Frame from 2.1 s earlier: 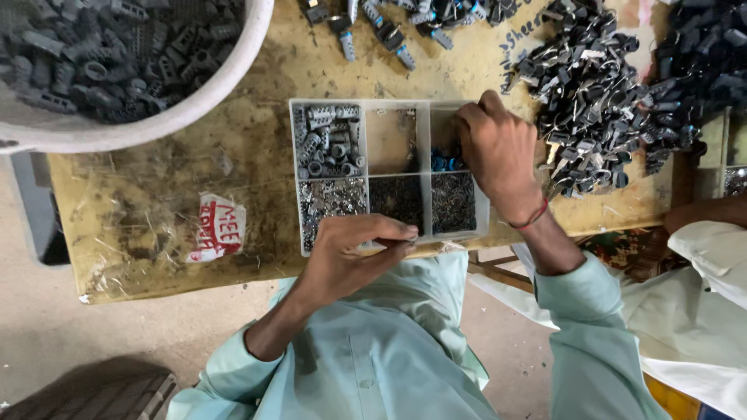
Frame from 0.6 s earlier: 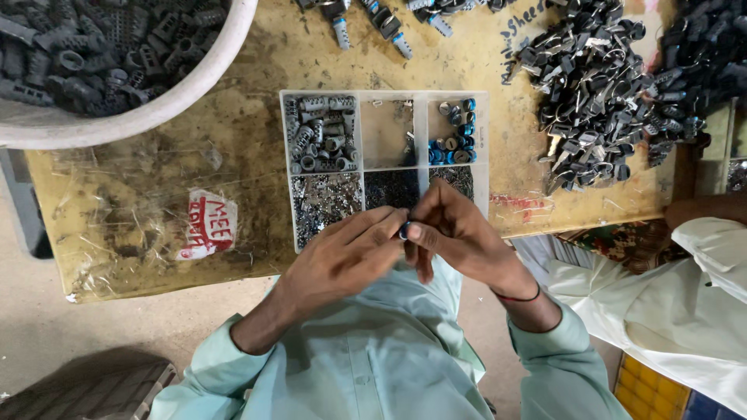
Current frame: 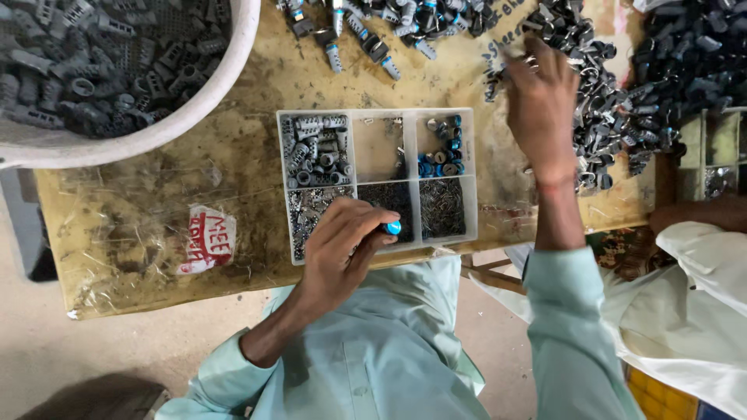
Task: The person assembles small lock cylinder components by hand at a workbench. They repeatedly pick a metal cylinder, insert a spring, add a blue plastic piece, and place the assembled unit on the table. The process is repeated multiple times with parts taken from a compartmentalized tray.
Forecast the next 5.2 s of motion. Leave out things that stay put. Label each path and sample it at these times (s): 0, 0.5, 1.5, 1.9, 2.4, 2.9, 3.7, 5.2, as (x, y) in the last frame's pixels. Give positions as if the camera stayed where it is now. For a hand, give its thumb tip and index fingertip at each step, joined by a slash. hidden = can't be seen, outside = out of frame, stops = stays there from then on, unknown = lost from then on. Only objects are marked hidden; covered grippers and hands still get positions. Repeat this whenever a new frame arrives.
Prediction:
grey metal lock cylinder: (381, 230) (378, 233) hidden hidden (449, 208) (468, 204) (500, 196) (500, 196)
blue lock cap: (393, 228) (391, 232) (407, 261) (435, 239) (465, 216) (479, 182) stops
pair of black-headed keys: hidden (536, 96) hidden hidden (481, 227) (490, 186) stops
left hand: (391, 237)/(390, 214) (391, 240)/(389, 219) (399, 276)/(405, 252) (397, 275)/(405, 247) (403, 260)/(405, 221) (326, 231)/(318, 222) (336, 238)/(330, 228) (386, 249)/(387, 241)
right hand: (520, 74)/(511, 53) (515, 97)/(523, 90) (410, 289)/(394, 225) (391, 294)/(394, 226) (482, 228)/(482, 176) (456, 212)/(445, 196) (379, 229)/(384, 220) (432, 223)/(437, 214)

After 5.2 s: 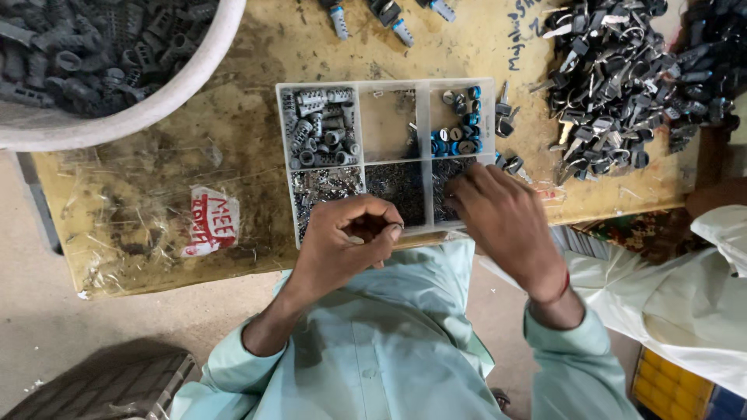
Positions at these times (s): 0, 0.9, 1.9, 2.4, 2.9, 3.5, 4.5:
grey metal lock cylinder: hidden hidden hidden hidden (346, 145) (404, 223) (383, 235)
left hand: (396, 232)/(397, 224) (414, 230)/(415, 221) (419, 229)/(418, 220) (384, 241)/(385, 237) (369, 231)/(367, 226) (390, 232)/(384, 230) (398, 243)/(393, 229)
right hand: (446, 204)/(451, 195) (479, 207)/(478, 202) (431, 231)/(440, 218) (404, 240)/(395, 226) (357, 134)/(368, 131) (408, 230)/(407, 203) (460, 126)/(468, 113)

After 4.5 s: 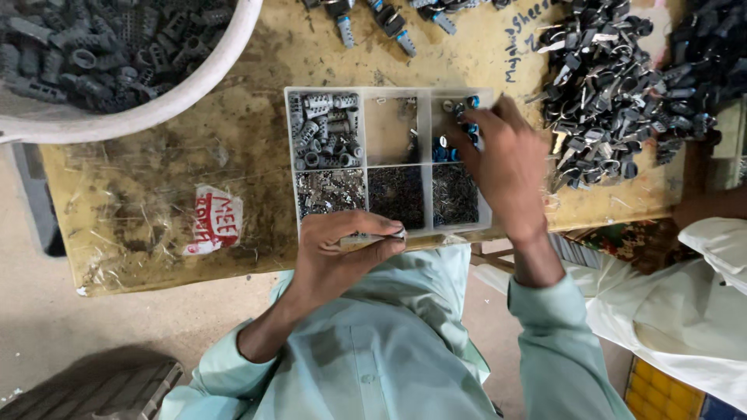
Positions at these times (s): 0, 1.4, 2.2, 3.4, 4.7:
blue lock cap: (496, 167) (496, 167) (473, 173) hidden hidden
pair of black-headed keys: (506, 171) (506, 171) (470, 210) hidden hidden
grey metal lock cylinder: (383, 237) hidden (409, 232) hidden hidden
left hand: (397, 246)/(393, 231) (415, 253)/(418, 225) (416, 242)/(415, 222) (326, 224)/(334, 204) (399, 227)/(403, 212)
right hand: (458, 134)/(466, 122) (410, 244)/(423, 218) (453, 220)/(495, 206) (405, 211)/(404, 196) (415, 221)/(417, 218)

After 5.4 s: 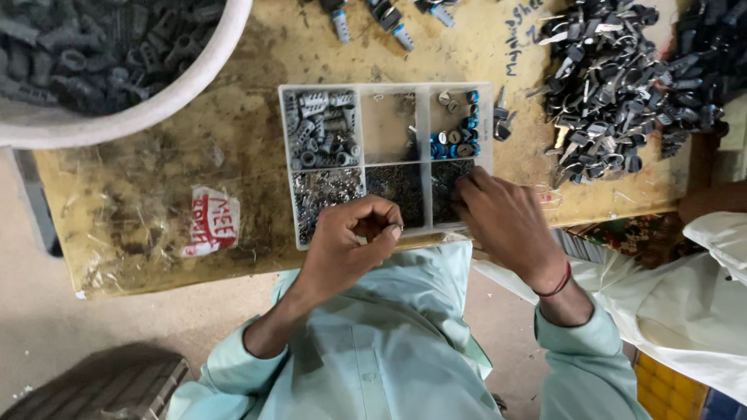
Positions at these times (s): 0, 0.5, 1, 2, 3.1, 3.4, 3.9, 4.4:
grey metal lock cylinder: hidden hidden hidden (406, 252) (397, 228) (397, 231) (398, 227) (388, 230)
left hand: (397, 233)/(395, 229) (400, 237)/(398, 228) (412, 239)/(416, 234) (400, 247)/(403, 248) (385, 235)/(379, 237) (383, 238)/(376, 241) (400, 244)/(395, 223) (397, 235)/(395, 228)
right hand: (456, 205)/(464, 197) (471, 195)/(473, 184) (431, 249)/(434, 236) (412, 252)/(411, 223) (420, 222)/(390, 212) (425, 228)/(392, 217) (400, 246)/(399, 207) (466, 127)/(464, 116)

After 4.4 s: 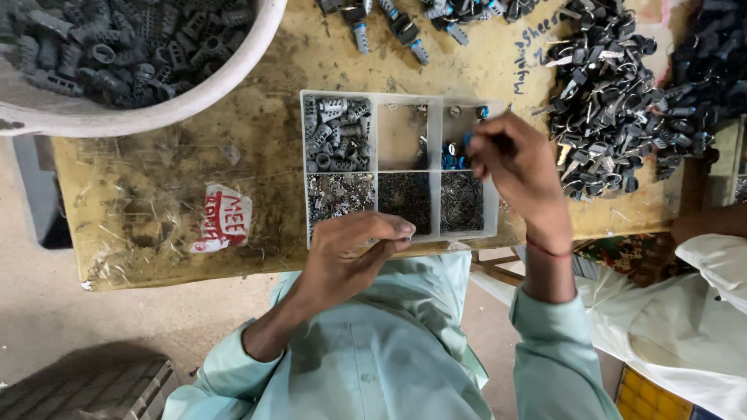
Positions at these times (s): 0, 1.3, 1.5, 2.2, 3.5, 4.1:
pair of black-headed keys: hidden (516, 129) (522, 132) (425, 265) (518, 172) (518, 172)
grey metal lock cylinder: (394, 237) (400, 228) (398, 228) hidden (504, 150) (504, 150)
blue lock cap: (468, 140) (415, 227) (412, 226) (421, 261) (510, 157) (510, 157)
left hand: (404, 242)/(403, 234) (408, 234)/(415, 211) (405, 232)/(410, 211) (400, 266)/(419, 249) (361, 240)/(362, 223) (406, 234)/(404, 221)
right hand: (474, 142)/(473, 131) (506, 127)/(514, 121) (512, 131)/(523, 123) (433, 268)/(389, 256) (407, 215)/(407, 205) (415, 228)/(421, 220)

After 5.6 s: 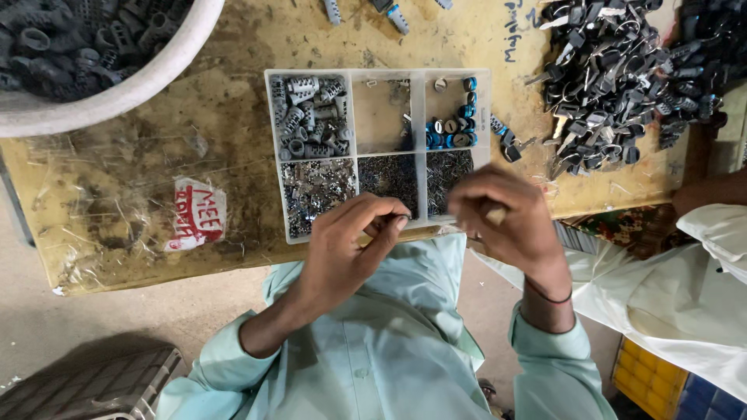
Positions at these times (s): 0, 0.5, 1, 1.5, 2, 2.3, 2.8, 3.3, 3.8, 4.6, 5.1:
grey metal lock cylinder: hidden hidden hidden hidden hidden (365, 151) (387, 213) (388, 221) (381, 218) (390, 223) (389, 220)
left hand: (402, 224)/(403, 212) (409, 235)/(415, 226) (404, 241)/(409, 238) (385, 274)/(389, 268) (379, 249)/(382, 240) (375, 227)/(381, 222) (375, 223)/(369, 223) (375, 228)/(367, 231) (373, 217)/(368, 215) (394, 228)/(396, 220) (394, 226)/(393, 216)
right hand: (453, 205)/(450, 192) (426, 245)/(431, 230) (420, 243)/(426, 236) (402, 270)/(401, 260) (363, 134)/(367, 120) (381, 141)/(369, 139) (404, 217)/(392, 197) (405, 217)/(384, 203) (411, 226)/(382, 206) (448, 107)/(445, 91) (481, 120)/(482, 104)

